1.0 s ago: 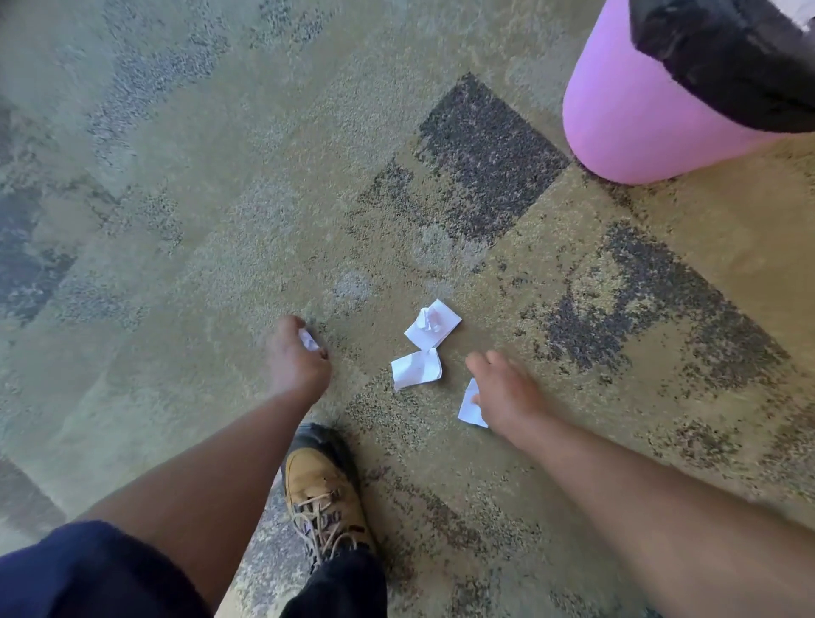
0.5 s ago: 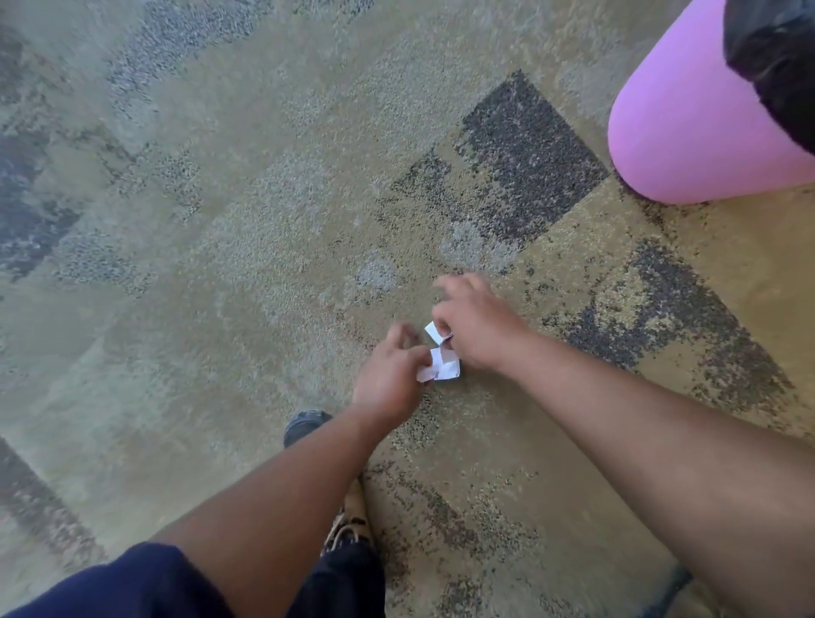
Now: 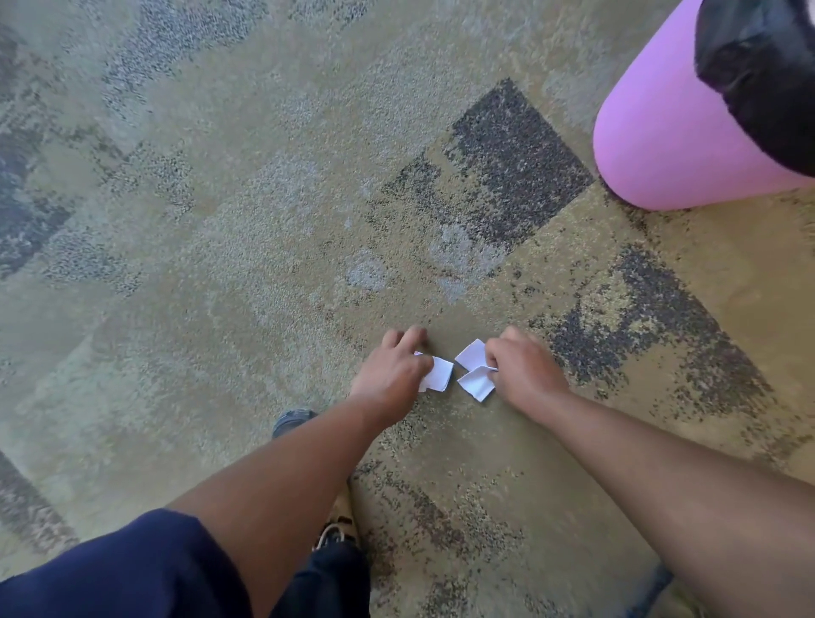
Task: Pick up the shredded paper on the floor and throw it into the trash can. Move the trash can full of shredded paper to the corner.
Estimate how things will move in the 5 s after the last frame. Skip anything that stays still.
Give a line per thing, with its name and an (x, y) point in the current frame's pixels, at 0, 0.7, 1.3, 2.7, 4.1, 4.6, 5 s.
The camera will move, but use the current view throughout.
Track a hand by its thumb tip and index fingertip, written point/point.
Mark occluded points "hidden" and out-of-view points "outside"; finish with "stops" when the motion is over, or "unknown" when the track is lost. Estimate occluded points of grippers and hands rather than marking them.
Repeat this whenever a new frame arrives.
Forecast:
curled white paper scrap: (436, 373) (587, 297) outside hidden hidden hidden hidden
square white paper scrap: (472, 356) (612, 272) hidden hidden hidden hidden hidden
white paper scrap: (478, 384) (701, 312) hidden hidden hidden hidden hidden
left hand: (403, 376)/(417, 374) (631, 314)/(628, 309) outside unknown
right hand: (499, 365)/(496, 365) (637, 293)/(677, 284) outside unknown

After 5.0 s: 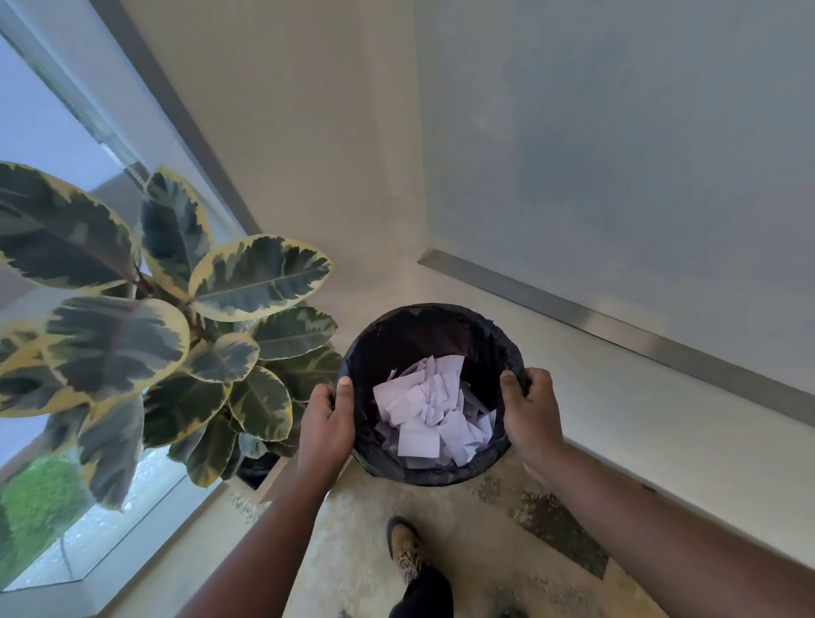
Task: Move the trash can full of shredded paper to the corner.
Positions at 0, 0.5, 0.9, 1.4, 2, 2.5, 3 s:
pink trash can with black liner: (433, 394) (426, 360) (432, 370) (424, 382) (427, 377) (425, 374) (422, 356)
left hand: (345, 377)/(345, 402) (375, 365)/(362, 371) (384, 399)/(380, 390) (393, 408)/(388, 399) (400, 399)/(394, 389) (398, 391)/(393, 384) (408, 363)/(396, 342)
right hand: (505, 370)/(512, 380) (487, 350)/(492, 352) (479, 358)/(480, 354) (462, 375)/(459, 374) (458, 380)/(461, 372) (456, 376)/(458, 370) (433, 360)/(435, 340)

